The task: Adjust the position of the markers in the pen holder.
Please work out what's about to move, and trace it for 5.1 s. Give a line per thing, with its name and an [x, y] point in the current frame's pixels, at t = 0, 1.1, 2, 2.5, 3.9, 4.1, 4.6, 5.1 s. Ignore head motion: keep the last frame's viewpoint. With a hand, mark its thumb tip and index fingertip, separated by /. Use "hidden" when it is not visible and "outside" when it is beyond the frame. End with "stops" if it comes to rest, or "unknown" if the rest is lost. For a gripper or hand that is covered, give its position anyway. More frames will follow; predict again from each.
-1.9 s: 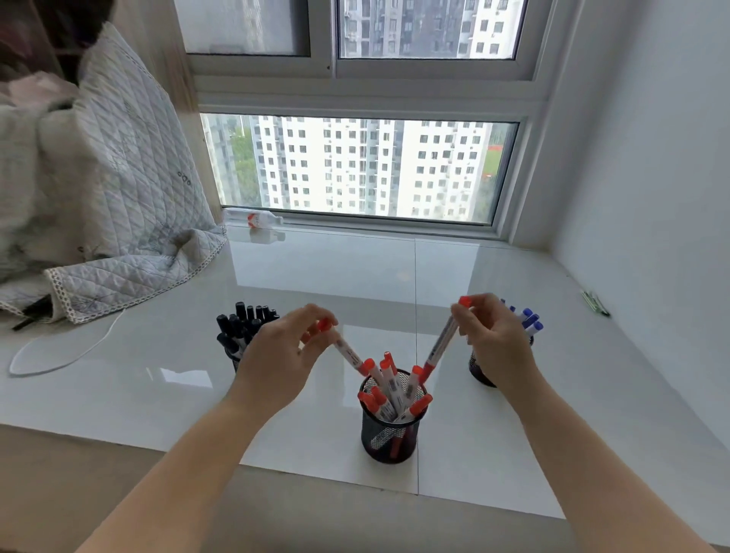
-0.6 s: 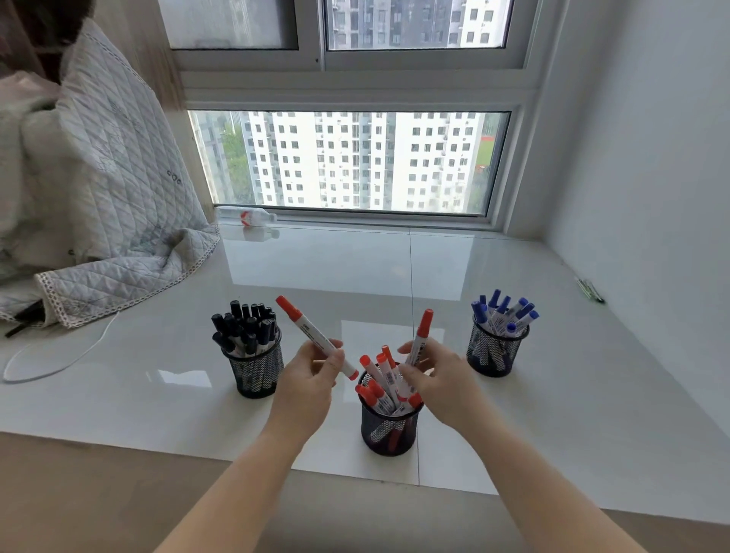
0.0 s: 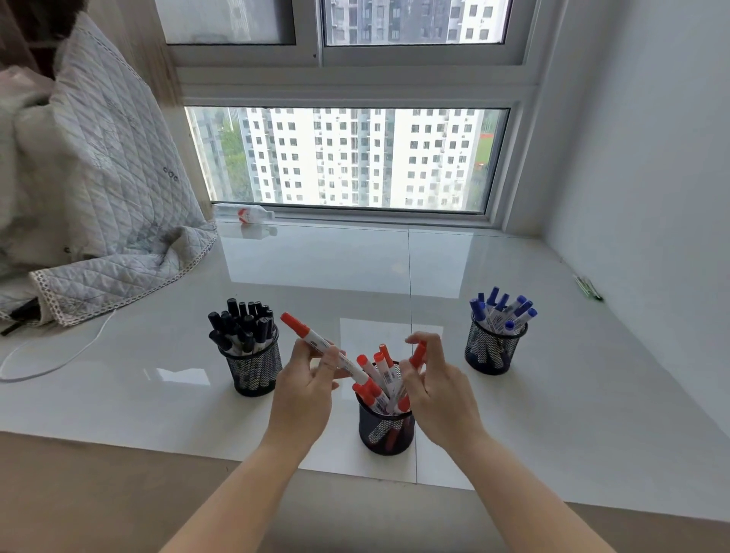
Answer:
red-capped marker: [323, 347] [373, 390] hidden hidden hidden hidden hidden hidden
red-capped marker: [411, 372] [417, 390] hidden hidden hidden hidden hidden hidden
red-capped marker: hidden hidden [378, 389] [369, 355] [338, 334] [324, 339] [356, 356] [360, 372]
red-capped marker: [411, 377] [411, 377] [412, 379] [435, 332] [423, 352] [416, 356] hidden hidden
left hand: [334, 343]/[338, 348] [379, 383]/[371, 364] [381, 353]/[371, 349] [367, 317]/[360, 321] [371, 349]/[372, 346] [363, 345]/[357, 344] [369, 355]/[370, 362] [377, 375]/[350, 335]
right hand: [402, 358]/[404, 345] [423, 350]/[421, 347] [410, 366]/[411, 375] [444, 294]/[445, 310] [413, 357]/[423, 322] [410, 361]/[411, 324] [400, 348]/[401, 353] [371, 353]/[387, 351]

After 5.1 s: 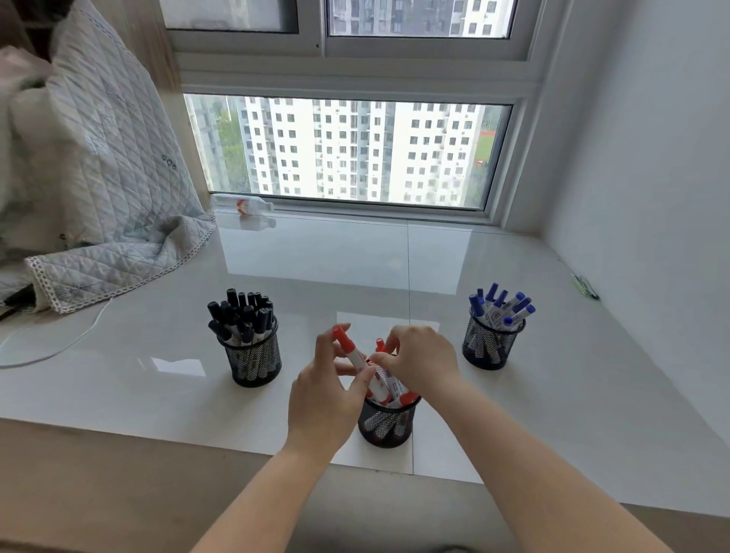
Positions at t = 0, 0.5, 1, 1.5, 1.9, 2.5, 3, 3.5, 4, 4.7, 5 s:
black mesh holder of red markers: [387, 415] [387, 415] [387, 415] [392, 413] [393, 410] [393, 409] [390, 407] [382, 403] [346, 356] [359, 345] [362, 361]
black mesh holder of blue markers: [492, 337] [492, 337] [492, 337] [492, 337] [492, 337] [492, 337] [492, 337] [492, 337] [490, 335] [484, 351] [472, 386]
red-capped marker: [360, 364] [372, 385] hidden hidden hidden hidden hidden hidden hidden hidden hidden
red-capped marker: hidden [398, 359] [400, 363] [429, 315] [460, 290] [418, 360] [406, 378] [398, 390] hidden hidden hidden
left hand: [377, 367]/[351, 326] [371, 370]/[368, 342] [398, 398]/[380, 368] [415, 417]/[376, 364] [415, 422]/[364, 348] [418, 419]/[389, 374] [417, 415]/[388, 376] [404, 414]/[372, 375] [350, 373]/[311, 347] [342, 380]/[309, 355] [350, 396]/[340, 386]
right hand: [370, 346]/[386, 344] [393, 347]/[399, 348] [393, 342]/[400, 344] [451, 289]/[450, 295] [446, 321]/[446, 305] [405, 362]/[406, 347] [398, 386]/[394, 346] [423, 367]/[414, 358] [470, 356]/[509, 348] [456, 365]/[492, 351] [438, 401]/[474, 383]

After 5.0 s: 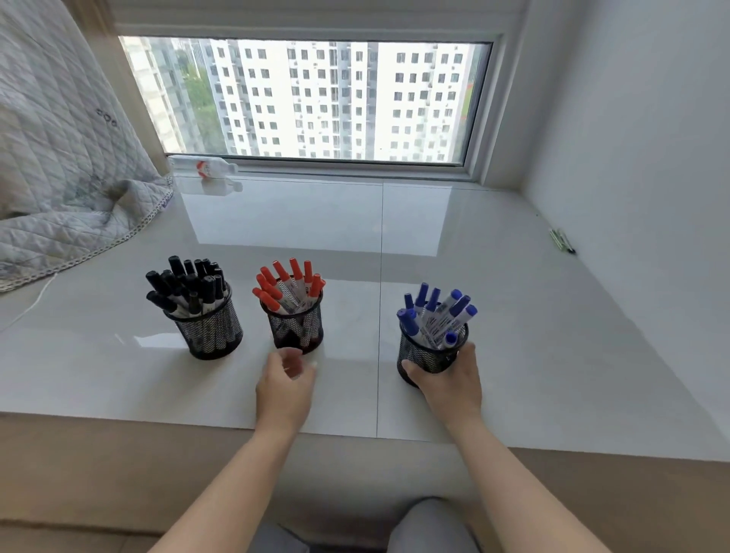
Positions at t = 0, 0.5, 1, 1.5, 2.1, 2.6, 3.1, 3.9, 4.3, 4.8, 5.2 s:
black mesh holder of blue markers: [431, 348] [399, 384] [408, 385] stops
blue-capped marker: hidden [389, 359] [381, 352] [376, 329] [309, 285] [326, 282] [352, 316] [375, 346] [388, 364] hidden hidden
blue-capped marker: hidden [417, 371] [415, 374] [440, 344] [473, 283] [440, 324] [430, 352] [426, 351] hidden hidden hidden
blue-capped marker: hidden hidden hidden hidden hidden hidden hidden hidden hidden [428, 343] [450, 326]
left hand: [312, 363]/[302, 354] [374, 367]/[357, 352] [389, 335]/[375, 331] [374, 285]/[364, 293] [332, 298]/[340, 291] [352, 300]/[367, 312] [384, 335]/[358, 298] [399, 351]/[347, 296] [387, 346]/[385, 335] [397, 355]/[395, 338] [424, 315]/[429, 287]
right hand: [404, 364]/[441, 343] [371, 396]/[409, 360] [406, 372]/[424, 349] [442, 310]/[452, 333] [473, 300]/[470, 299] [420, 332]/[414, 344] [433, 343]/[443, 324] [438, 346]/[453, 330] [425, 334]/[437, 341] [425, 320]/[438, 333] [457, 302]/[465, 311]

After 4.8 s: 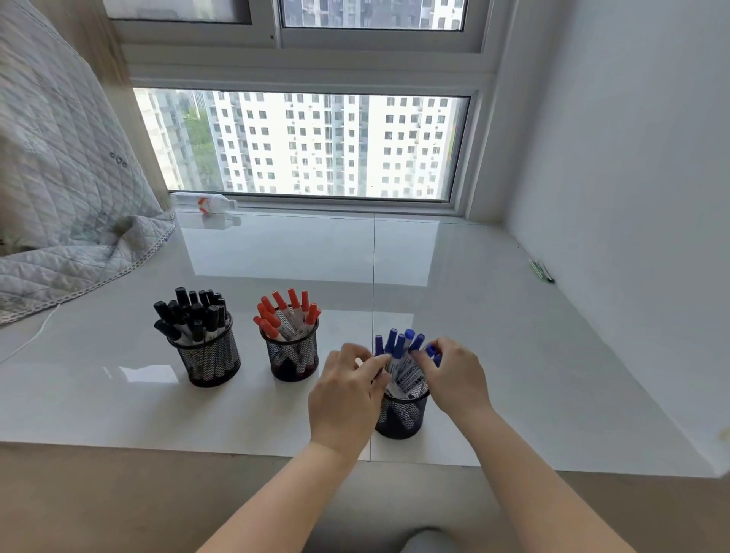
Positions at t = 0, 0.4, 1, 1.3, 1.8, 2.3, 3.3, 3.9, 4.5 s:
blue-capped marker: [417, 367] [436, 350] [482, 324] [485, 307] [484, 306] [453, 348] [423, 374] [422, 380] hidden
blue-capped marker: [405, 345] [415, 345] [425, 346] [417, 307] [356, 309] [321, 320] [370, 351] [378, 353] [387, 371]
left hand: [388, 378]/[387, 362] [413, 340]/[417, 314] [430, 332]/[428, 327] [412, 290]/[398, 286] [342, 329]/[352, 329] [354, 337]/[356, 336] [376, 339]/[383, 353] [383, 346]/[365, 309] [385, 369]/[385, 362]
right hand: [413, 345]/[426, 357] [441, 327]/[449, 336] [516, 290]/[512, 311] [531, 291]/[520, 307] [454, 312]/[455, 302] [432, 356]/[437, 352] [419, 379]/[431, 346] [378, 401]/[415, 361] [372, 400]/[409, 374]

